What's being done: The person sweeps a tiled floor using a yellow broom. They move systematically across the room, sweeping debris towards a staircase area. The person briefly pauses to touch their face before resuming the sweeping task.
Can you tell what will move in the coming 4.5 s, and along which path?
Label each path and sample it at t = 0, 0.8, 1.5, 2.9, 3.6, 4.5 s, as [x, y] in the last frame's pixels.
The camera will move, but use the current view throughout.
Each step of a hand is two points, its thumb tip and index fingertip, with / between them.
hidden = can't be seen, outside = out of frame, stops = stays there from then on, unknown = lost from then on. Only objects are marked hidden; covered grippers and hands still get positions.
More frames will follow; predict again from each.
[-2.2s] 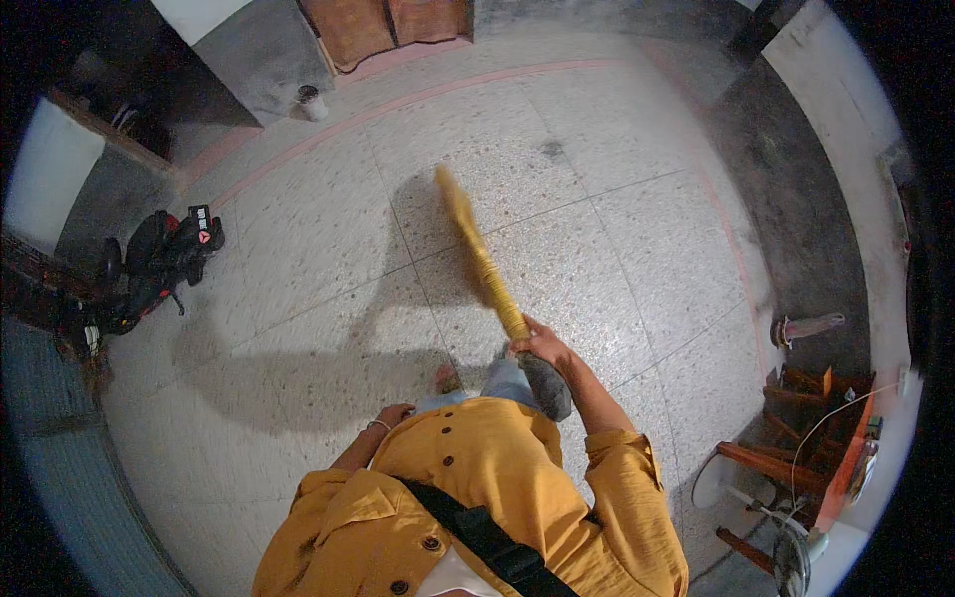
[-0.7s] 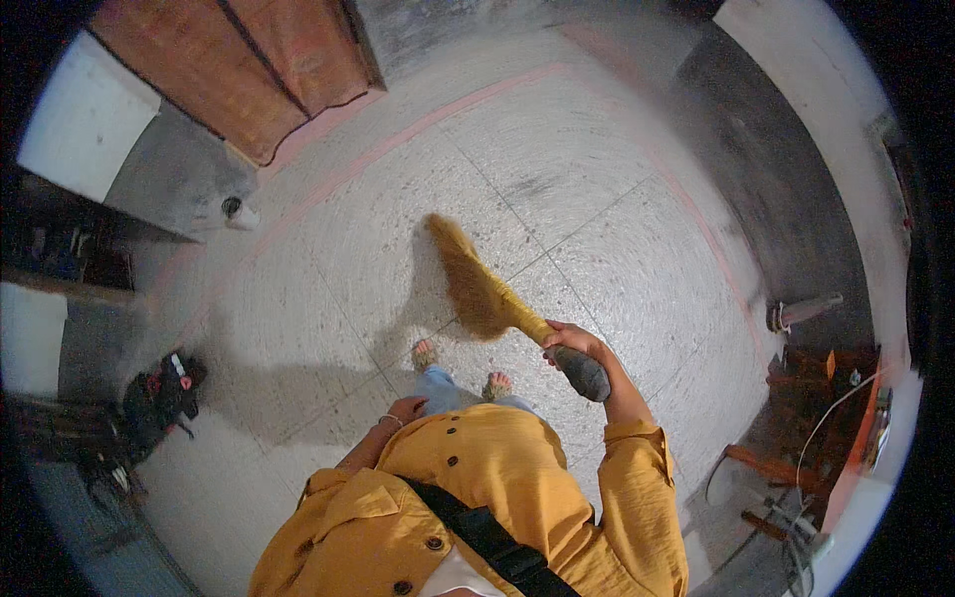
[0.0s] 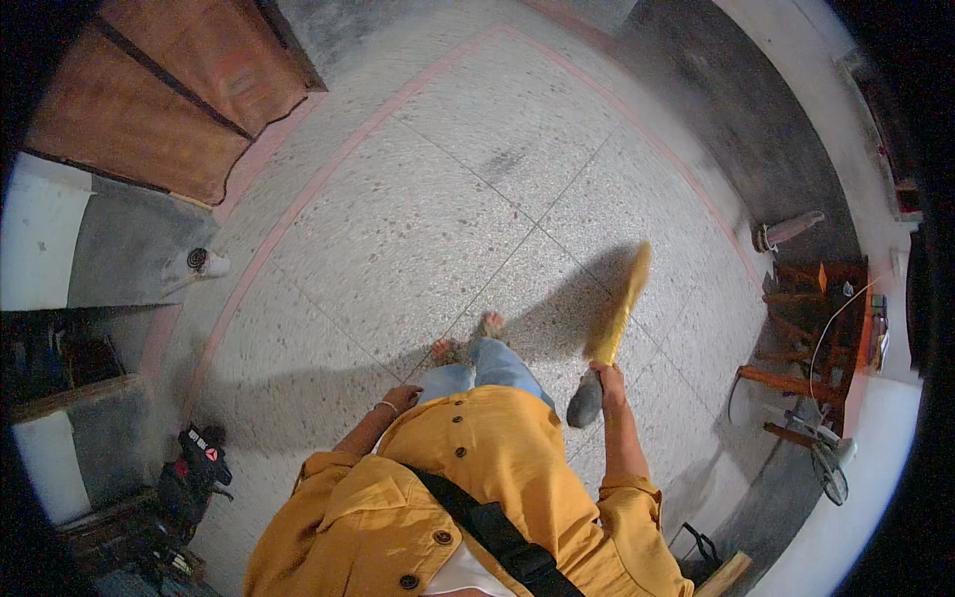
yellow broom with gray grip: [613, 331] [555, 195] [537, 246] [568, 181] [521, 144] [451, 90]
left hand: [415, 398]/[419, 389] [412, 341]/[416, 334] [385, 292]/[392, 286] [373, 211]/[379, 212] [348, 119]/[355, 123] [326, 111]/[333, 117]
right hand: [593, 360]/[595, 355] [548, 227]/[549, 225] [501, 244]/[501, 247] [521, 168]/[530, 175] [473, 152]/[488, 158] [385, 123]/[419, 123]

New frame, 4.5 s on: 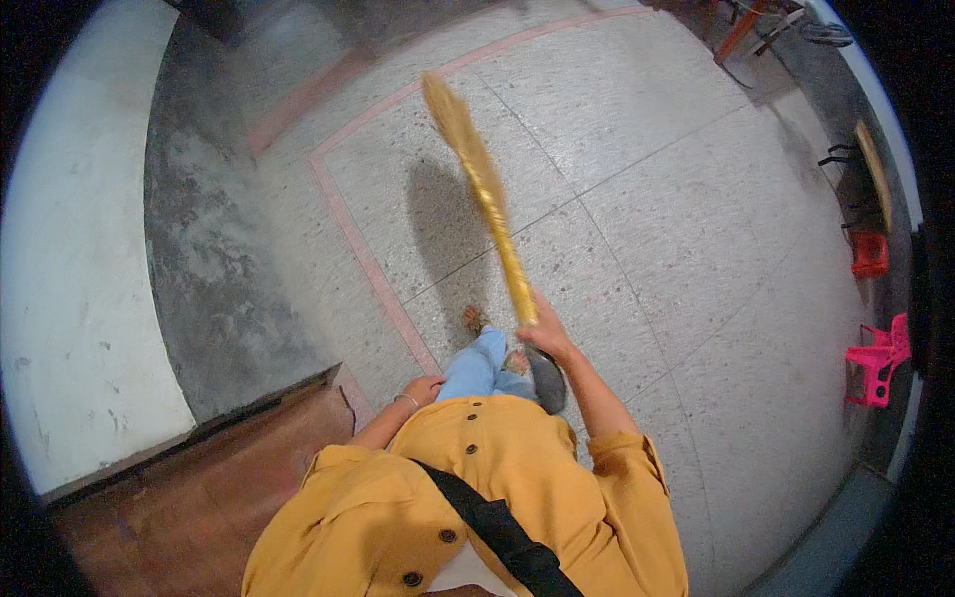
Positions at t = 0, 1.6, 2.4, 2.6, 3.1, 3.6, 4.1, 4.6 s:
yellow broom with gray grip: [500, 239] [495, 313] [527, 510] [533, 416] [530, 431] [503, 375] [532, 415] [534, 527]
left hand: [437, 386]/[442, 378] [368, 365]/[378, 362] [392, 370]/[404, 366] [385, 357]/[396, 352] [393, 341]/[402, 342] [375, 320]/[385, 321] [395, 331]/[408, 332] [419, 343]/[428, 341]
right hand: [521, 327]/[532, 289] [462, 392]/[498, 366] [511, 478]/[511, 477] [492, 390]/[503, 404] [476, 444]/[496, 440] [458, 359]/[467, 362] [478, 430]/[489, 424] [524, 492]/[522, 495]

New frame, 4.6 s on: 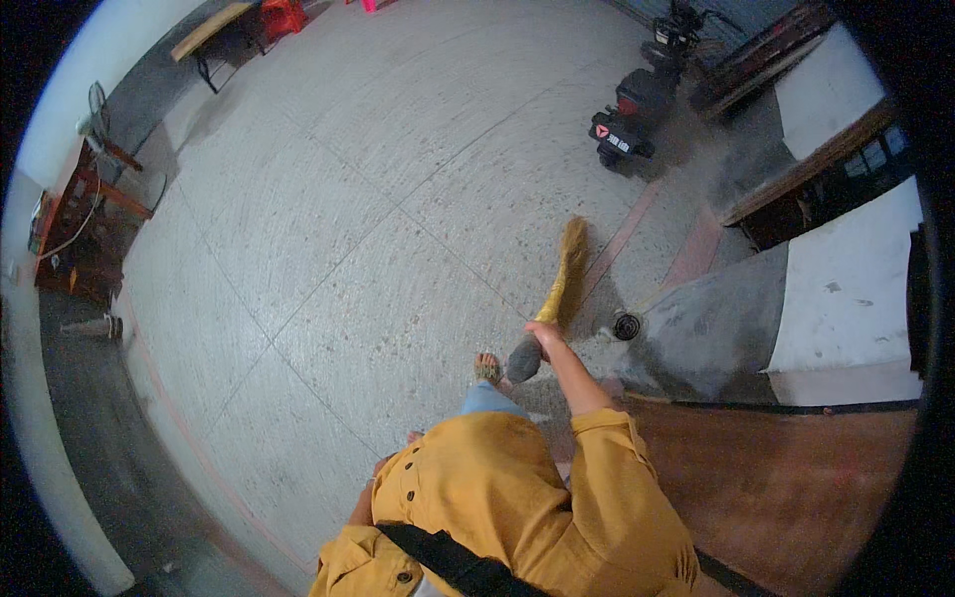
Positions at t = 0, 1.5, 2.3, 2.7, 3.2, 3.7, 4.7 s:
yellow broom with gray grip: [555, 298] [462, 236] [452, 190] [488, 137] [515, 124] [560, 107] [563, 84]
left hand: [402, 468]/[402, 458] [431, 377]/[431, 371] [388, 301]/[390, 298] [396, 262]/[401, 260] [434, 252]/[434, 252] [466, 176]/[465, 178] [469, 134]/[470, 138]
right hand: [514, 328]/[522, 327] [496, 290]/[490, 269] [447, 221]/[454, 213] [491, 174]/[495, 166] [510, 145]/[509, 144] [557, 127]/[562, 124] [550, 96]/[555, 98]

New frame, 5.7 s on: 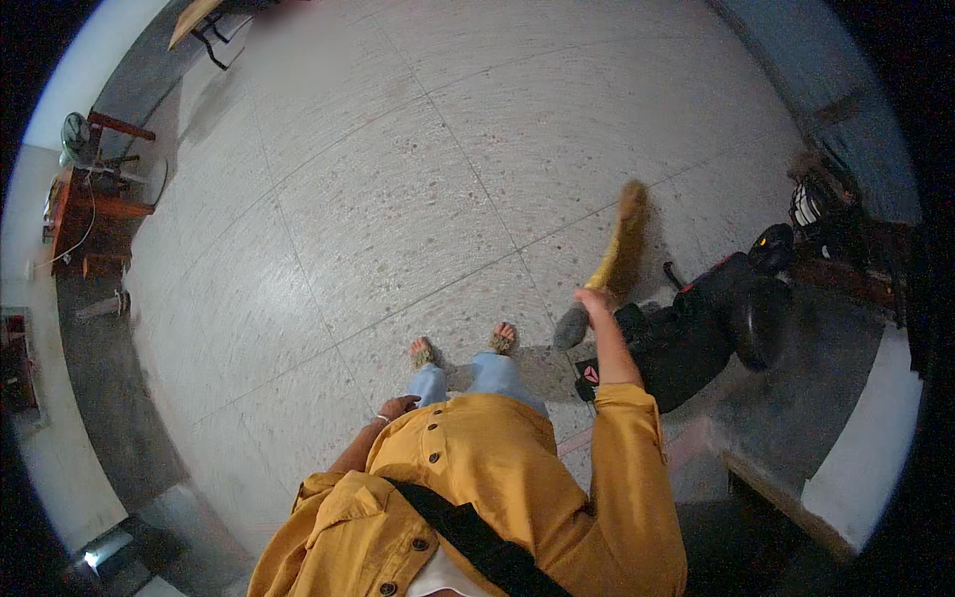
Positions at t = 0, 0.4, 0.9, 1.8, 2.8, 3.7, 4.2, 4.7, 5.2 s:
yellow broom with gray grip: [607, 266] [426, 267] [566, 263] [655, 265] [703, 194] [656, 134] [704, 160] [577, 117] [700, 155]
left hand: [417, 408]/[419, 398] [411, 400]/[413, 390] [412, 382]/[418, 371] [482, 317]/[485, 310] [528, 239]/[532, 236] [563, 265]/[564, 258] [580, 262]/[578, 258] [556, 267]/[555, 262] [571, 249]/[572, 245]
right hand: [575, 294]/[586, 292] [433, 321]/[444, 293] [550, 324]/[564, 299] [642, 309]/[646, 296] [687, 226]/[694, 220] [666, 166]/[660, 156] [686, 183]/[688, 180] [596, 145]/[587, 140] [700, 199]/[702, 185]

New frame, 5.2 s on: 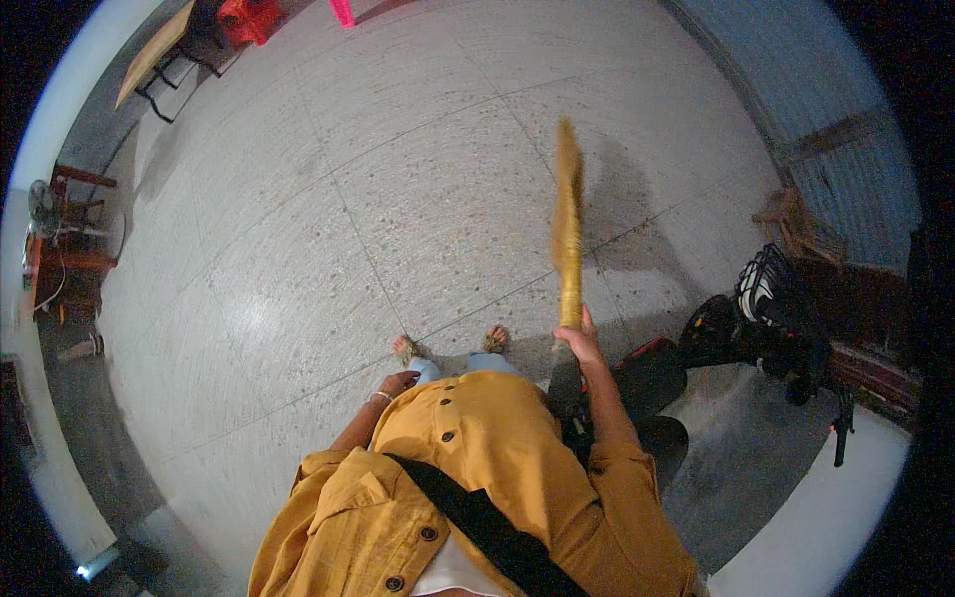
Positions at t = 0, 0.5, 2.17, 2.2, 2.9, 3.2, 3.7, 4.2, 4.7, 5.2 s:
yellow broom with gray grip: [570, 266] [609, 301] [622, 158] [631, 164] [676, 193] [633, 128] [467, 131] [490, 102] [407, 201] [395, 119]
left hand: [414, 382]/[418, 375] [432, 374]/[432, 364] [467, 218]/[471, 218] [468, 217]/[472, 217] [497, 243]/[494, 239] [521, 250]/[514, 247] [513, 266]/[508, 262] [498, 270]/[494, 265] [488, 299]/[484, 295] [470, 299]/[466, 293]
right hand: [558, 328]/[570, 302] [584, 320]/[580, 319] [609, 194]/[615, 188] [617, 197]/[622, 193] [662, 171]/[656, 173] [610, 141]/[613, 147] [478, 165]/[478, 149] [519, 128]/[512, 119] [424, 231]/[423, 223] [431, 136]/[426, 129]

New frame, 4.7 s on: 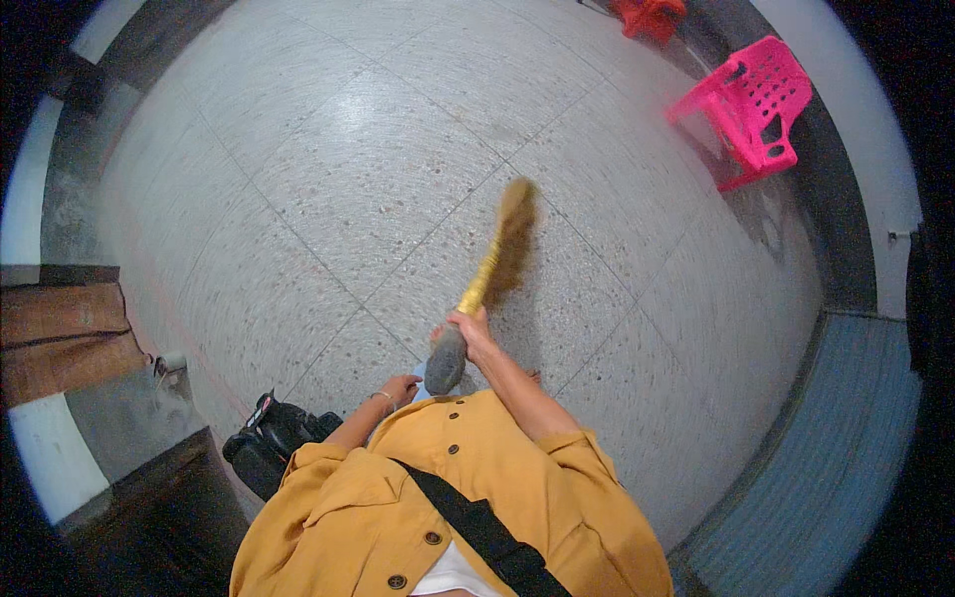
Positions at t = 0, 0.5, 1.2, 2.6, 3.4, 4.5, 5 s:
yellow broom with gray grip: [479, 284] [559, 243] [645, 315] [614, 216] [651, 322] [655, 251] [636, 253]
left hand: [415, 390]/[419, 382] [410, 371]/[415, 363] [461, 314]/[458, 307] outside outside outside [785, 138]/[774, 170]
right hand: [453, 314]/[463, 306] [550, 291]/[558, 278] [639, 282]/[634, 282] [608, 243]/[601, 247] [646, 294]/[639, 298] [629, 251]/[625, 257] [607, 259]/[604, 264]

